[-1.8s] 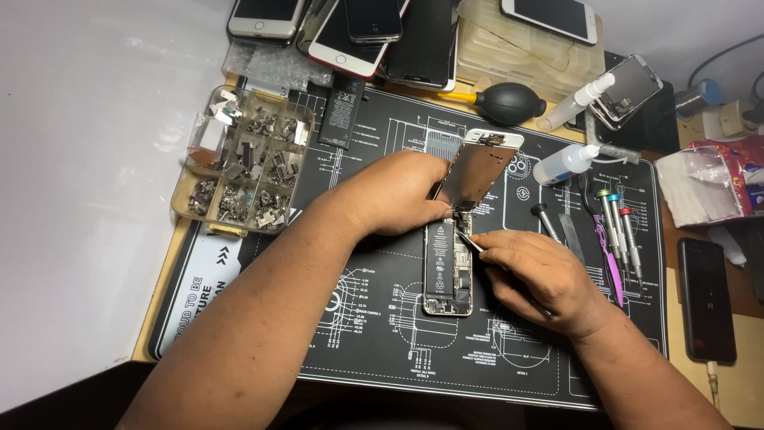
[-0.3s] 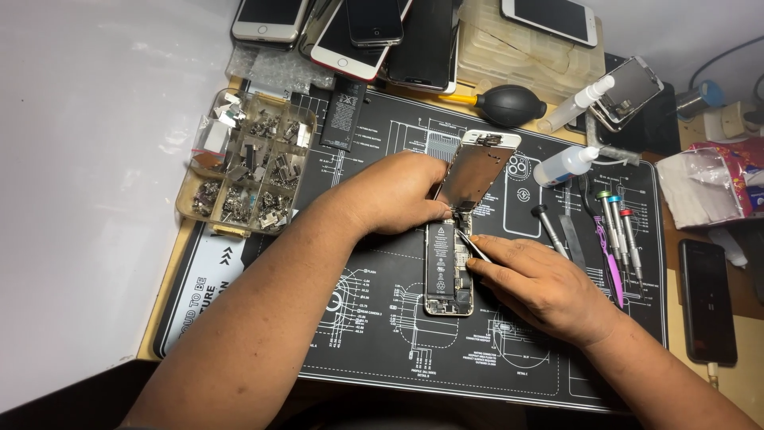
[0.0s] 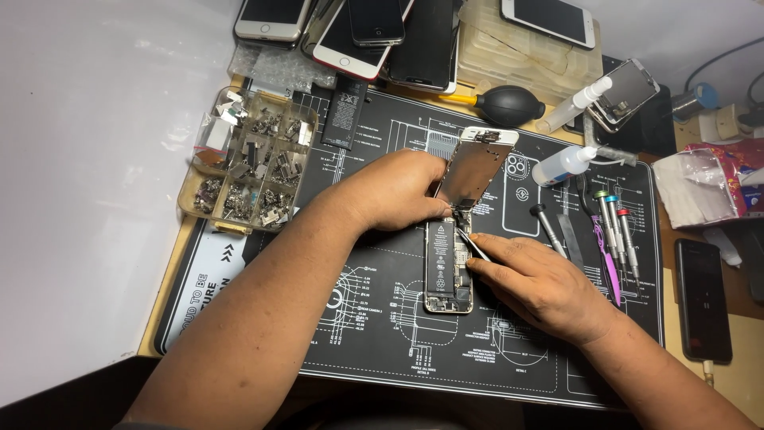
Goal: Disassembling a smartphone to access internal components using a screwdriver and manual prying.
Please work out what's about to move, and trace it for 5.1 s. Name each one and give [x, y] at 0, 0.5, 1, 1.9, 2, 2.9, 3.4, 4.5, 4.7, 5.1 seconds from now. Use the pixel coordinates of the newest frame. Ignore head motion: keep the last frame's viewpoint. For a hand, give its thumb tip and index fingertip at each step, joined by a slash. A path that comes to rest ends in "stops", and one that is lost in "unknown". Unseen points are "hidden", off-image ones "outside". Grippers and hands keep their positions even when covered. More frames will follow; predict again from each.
white phone screen assembly: [475, 167] [476, 168] [469, 151] [413, 153] [417, 138] [437, 133] [408, 68] [441, 83] [428, 70] [440, 81]
opened phone body with battery: [448, 262] [448, 262] [448, 262] [448, 262] [448, 262] [448, 262] [448, 262] [449, 261] [433, 247] [421, 279]
thin black prying tool: [482, 253] [483, 252] [485, 249] [505, 263] [506, 264] [537, 260] [509, 220] [531, 232] stops
left hand: [443, 210]/[438, 201] [444, 212]/[435, 201] [441, 199]/[448, 168] [402, 142]/[392, 131] [424, 150]/[402, 112] [440, 161]/[418, 126] [413, 64]/[413, 39] [463, 89]/[454, 68] [447, 76]/[442, 53] [462, 90]/[457, 60]
right hand: [486, 276]/[470, 262] [486, 274]/[474, 261] [489, 274]/[477, 258] [493, 272]/[483, 255] [493, 271]/[483, 255] [507, 256]/[509, 234] [481, 270]/[494, 219] [448, 276]/[486, 211] [416, 280]/[449, 210] [422, 310]/[410, 254]

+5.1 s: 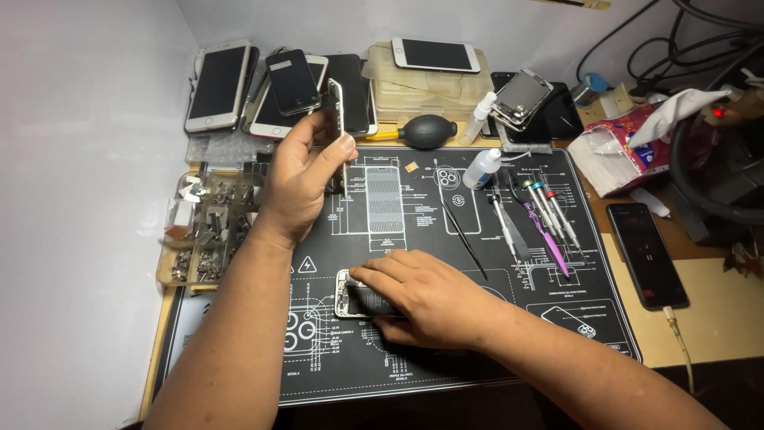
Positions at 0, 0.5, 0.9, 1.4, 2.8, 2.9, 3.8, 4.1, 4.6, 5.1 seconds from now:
white phone screen assembly: [338, 131] [366, 173] [368, 174] [386, 180] [415, 194] [415, 195] [411, 188] [411, 189] [410, 187] [403, 181]
opened phone body with battery: [376, 294] [391, 307] stops
silver screwdriver with red cap: [562, 220] [562, 220] [562, 220] [562, 193] [496, 211] [494, 211] [495, 201] [493, 200] [492, 196] [497, 194]
left hand: [353, 135]/[350, 112] [384, 168]/[372, 168] [386, 173]/[368, 169] [395, 185]/[377, 179] [427, 210]/[415, 158] [427, 210]/[415, 157] [427, 206]/[406, 146] [428, 206]/[406, 150] [427, 204]/[409, 144] [422, 196]/[402, 141]
right hand: [381, 320]/[357, 273] [530, 206]/[524, 212] [561, 199]/[561, 198] [553, 198]/[559, 201] [481, 230]/[549, 184] [478, 231]/[545, 185] [497, 223]/[537, 175] [492, 223]/[538, 172] [492, 216]/[545, 155] [489, 207]/[552, 155]

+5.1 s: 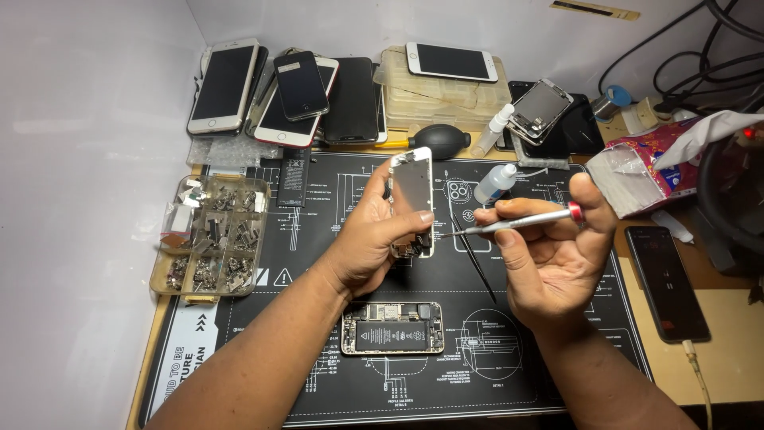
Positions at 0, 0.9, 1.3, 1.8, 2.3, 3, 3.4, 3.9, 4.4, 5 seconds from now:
white phone screen assembly: [412, 202] [422, 263] [414, 268] stops
silver screwdriver with red cap: [513, 223] [532, 200] [510, 205] [526, 198] [530, 198] [518, 201] stops
left hand: [432, 218]/[413, 155] [436, 259]/[419, 244] [443, 233]/[438, 219] [382, 183]/[381, 185] [395, 182]/[396, 176] [401, 176]/[407, 171] [411, 189]/[417, 184] [400, 183]/[404, 177] [400, 184]/[406, 180] [396, 169]/[399, 170]
right hand: [504, 235]/[576, 184] [521, 210]/[592, 161] [501, 214]/[562, 164] [515, 205]/[583, 158] [517, 204]/[586, 157] [510, 210]/[569, 158] stops

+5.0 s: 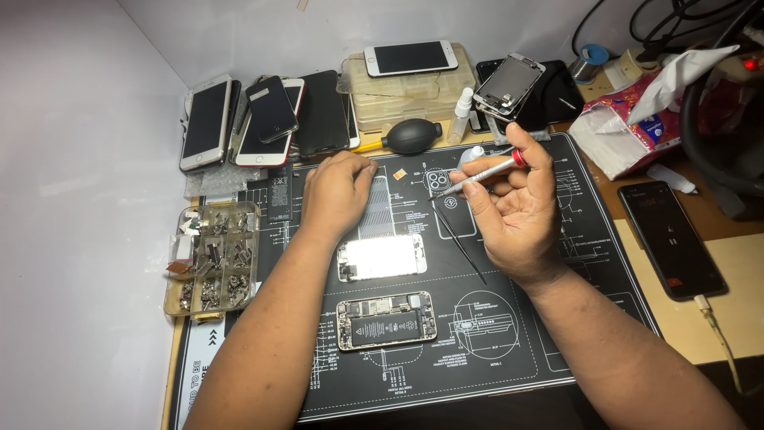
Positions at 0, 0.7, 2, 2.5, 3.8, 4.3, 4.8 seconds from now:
white phone screen assembly: [382, 257] [382, 257] [390, 259] [385, 215] [400, 231] [405, 234] [408, 230]
silver screwdriver with red cap: [480, 177] [478, 177] [482, 174] [511, 171] [500, 179] [493, 195] [499, 179]
left hand: [369, 168]/[374, 167] [373, 186]/[383, 179] [395, 289]/[393, 225] [404, 194]/[410, 170] [424, 186]/[419, 189] [429, 187]/[424, 193] [428, 182]/[425, 186]
right hand: [472, 186]/[515, 129] [470, 186]/[514, 127] [473, 182]/[520, 124] [505, 175]/[579, 124] [491, 186]/[551, 136] [474, 201]/[534, 168] [483, 177]/[541, 144]

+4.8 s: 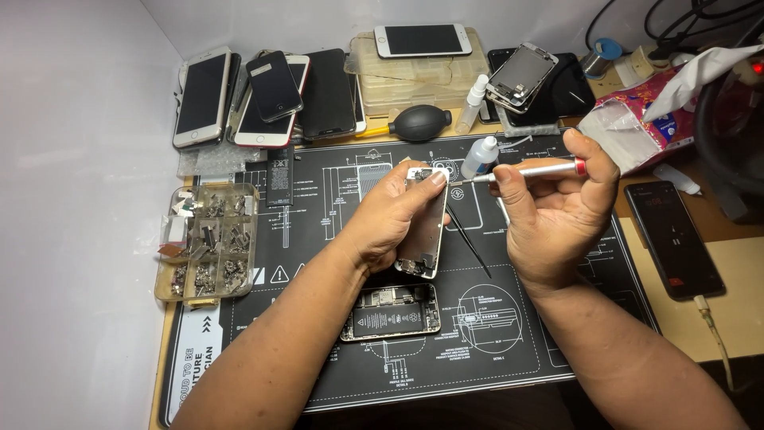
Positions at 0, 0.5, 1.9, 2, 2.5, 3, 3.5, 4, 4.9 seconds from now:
white phone screen assembly: [421, 222] [420, 223] [418, 224] [417, 223] [412, 219] [371, 253] stops
silver screwdriver with red cap: [521, 173] [520, 170] [517, 175] [517, 172] [530, 171] [525, 165] [496, 172] stops
left hand: [443, 173]/[437, 177] [442, 171]/[435, 176] [442, 176]/[431, 177] [442, 176]/[433, 180] [434, 171]/[428, 174] [399, 275]/[392, 240] [401, 191]/[396, 196] [433, 204]/[433, 202] [391, 172]/[397, 160]
right hand: [502, 170]/[568, 138] [506, 175]/[580, 125] [502, 190]/[581, 131] [506, 179]/[582, 124] [515, 178]/[605, 124] [507, 174]/[584, 117] [482, 180]/[545, 121] [478, 182]/[537, 124] [479, 181]/[536, 123]

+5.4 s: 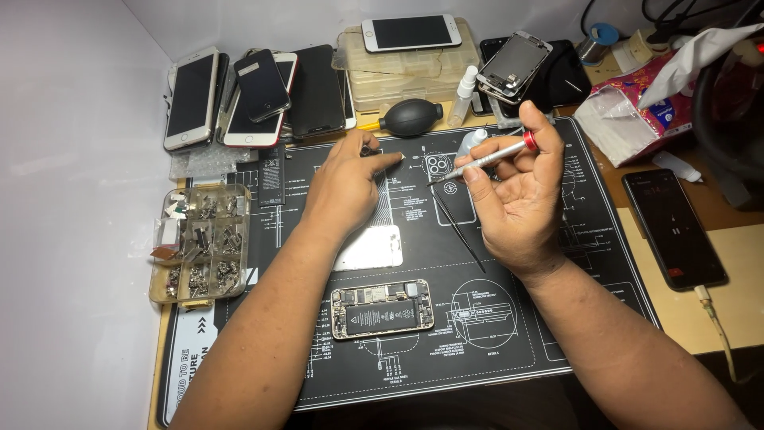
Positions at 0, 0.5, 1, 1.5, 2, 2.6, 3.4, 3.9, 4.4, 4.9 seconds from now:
white phone screen assembly: [364, 247] [364, 247] [364, 247] [361, 247] [391, 221] stops
silver screwdriver with red cap: [485, 161] [484, 160] [486, 160] [485, 159] [481, 168] [449, 200] [435, 209] [431, 201] [429, 205] [437, 199]
left hand: [359, 181]/[398, 160] [353, 173]/[385, 151] [349, 170]/[376, 162] [362, 276]/[354, 223] [389, 231]/[390, 221] [395, 237]/[411, 232] [395, 232]/[401, 226] stops
right hand: [470, 171]/[525, 109] [469, 170]/[525, 108] [471, 170]/[526, 110] [471, 168]/[524, 107] [471, 176]/[521, 110] [444, 212]/[464, 162] [424, 219]/[439, 174] [426, 211]/[429, 162] [421, 220]/[433, 168] [437, 208]/[446, 155]

